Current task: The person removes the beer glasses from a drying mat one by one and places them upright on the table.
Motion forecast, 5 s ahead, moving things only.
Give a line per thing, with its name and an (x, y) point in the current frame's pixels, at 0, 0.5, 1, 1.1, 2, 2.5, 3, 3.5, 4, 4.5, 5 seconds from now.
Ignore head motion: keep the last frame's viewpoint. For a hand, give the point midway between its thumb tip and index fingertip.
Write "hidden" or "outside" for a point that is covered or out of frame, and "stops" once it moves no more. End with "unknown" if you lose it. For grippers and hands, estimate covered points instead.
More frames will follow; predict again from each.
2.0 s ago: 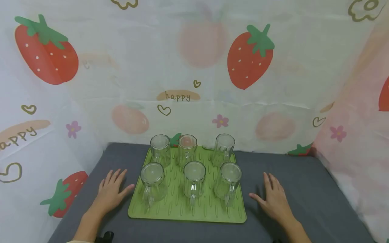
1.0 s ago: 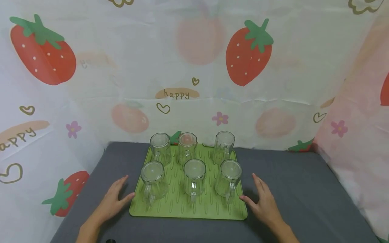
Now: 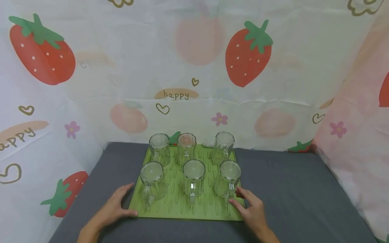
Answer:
clear glass beer mug: (227, 180) (227, 180) (227, 180) (228, 179) (230, 178) (231, 176) (235, 162) (233, 150) (229, 144) (229, 142) (228, 139)
right hand: (227, 189) (222, 191) (222, 189) (222, 189) (234, 186) (240, 181) (245, 168) (242, 157) (241, 149) (240, 147) (240, 145)

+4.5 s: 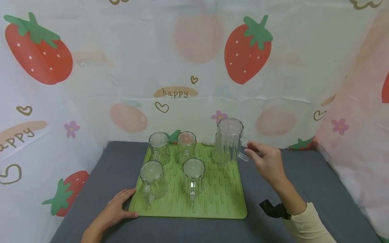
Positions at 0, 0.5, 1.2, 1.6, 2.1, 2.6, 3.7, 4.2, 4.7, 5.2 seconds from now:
clear glass beer mug: (229, 140) (228, 137) (227, 131) (224, 131) (222, 133) (218, 134) (214, 137) (211, 140) (208, 140) (206, 140)
left hand: (140, 197) (139, 197) (135, 192) (126, 168) (136, 144) (151, 128) (187, 123) (200, 131) (200, 132) (198, 134)
right hand: (240, 146) (240, 143) (239, 141) (237, 141) (233, 141) (230, 143) (228, 148) (223, 150) (221, 152) (218, 153)

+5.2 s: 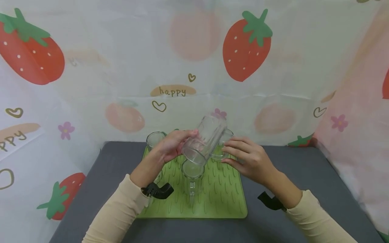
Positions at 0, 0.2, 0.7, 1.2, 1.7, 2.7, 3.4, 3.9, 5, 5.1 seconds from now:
clear glass beer mug: (205, 140) (204, 139) (203, 135) (204, 139) (202, 140) (201, 143) (202, 144) (203, 143) (222, 129) (224, 128)
left hand: (197, 134) (195, 134) (194, 132) (194, 135) (192, 137) (192, 142) (193, 143) (194, 142) (180, 144) (177, 146)
right hand: (218, 154) (220, 149) (228, 137) (228, 132) (224, 135) (221, 139) (224, 138) (225, 137) (240, 129) (242, 128)

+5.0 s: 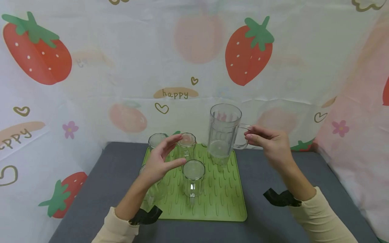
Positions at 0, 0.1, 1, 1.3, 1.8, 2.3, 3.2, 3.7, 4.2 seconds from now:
clear glass beer mug: (224, 131) (226, 130) (241, 124) (246, 122) (252, 122) (254, 127) (254, 139) (255, 143) (257, 144)
left hand: (182, 146) (178, 147) (145, 154) (139, 159) (134, 169) (130, 176) (137, 187) (138, 193) (139, 197)
right hand: (241, 131) (243, 131) (254, 128) (258, 126) (263, 127) (262, 133) (259, 144) (259, 148) (259, 150)

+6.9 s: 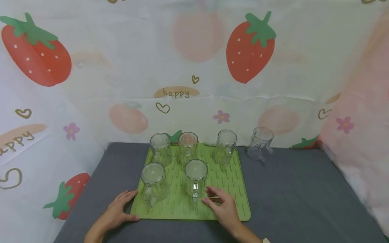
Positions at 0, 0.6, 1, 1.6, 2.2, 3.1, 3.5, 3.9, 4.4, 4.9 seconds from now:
clear glass beer mug: (196, 179) (196, 179) (196, 179) (196, 179) (199, 180) (202, 180) (206, 177) (210, 171) (210, 161) (209, 155)
right hand: (200, 188) (190, 194) (188, 194) (190, 192) (198, 191) (210, 185) (216, 181) (219, 173) (221, 165) (222, 159)

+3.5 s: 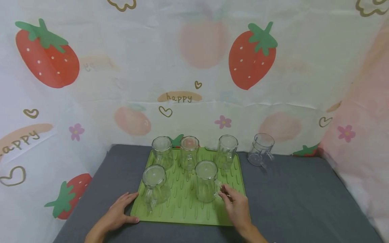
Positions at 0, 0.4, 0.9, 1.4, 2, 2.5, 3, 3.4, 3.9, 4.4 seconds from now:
clear glass beer mug: (207, 181) (210, 174) (210, 165) (210, 159) (215, 152) (214, 149) (214, 149) (215, 147) (215, 145) (213, 143)
right hand: (216, 185) (219, 177) (221, 169) (223, 163) (228, 157) (227, 155) (228, 155) (229, 153) (230, 150) (229, 149)

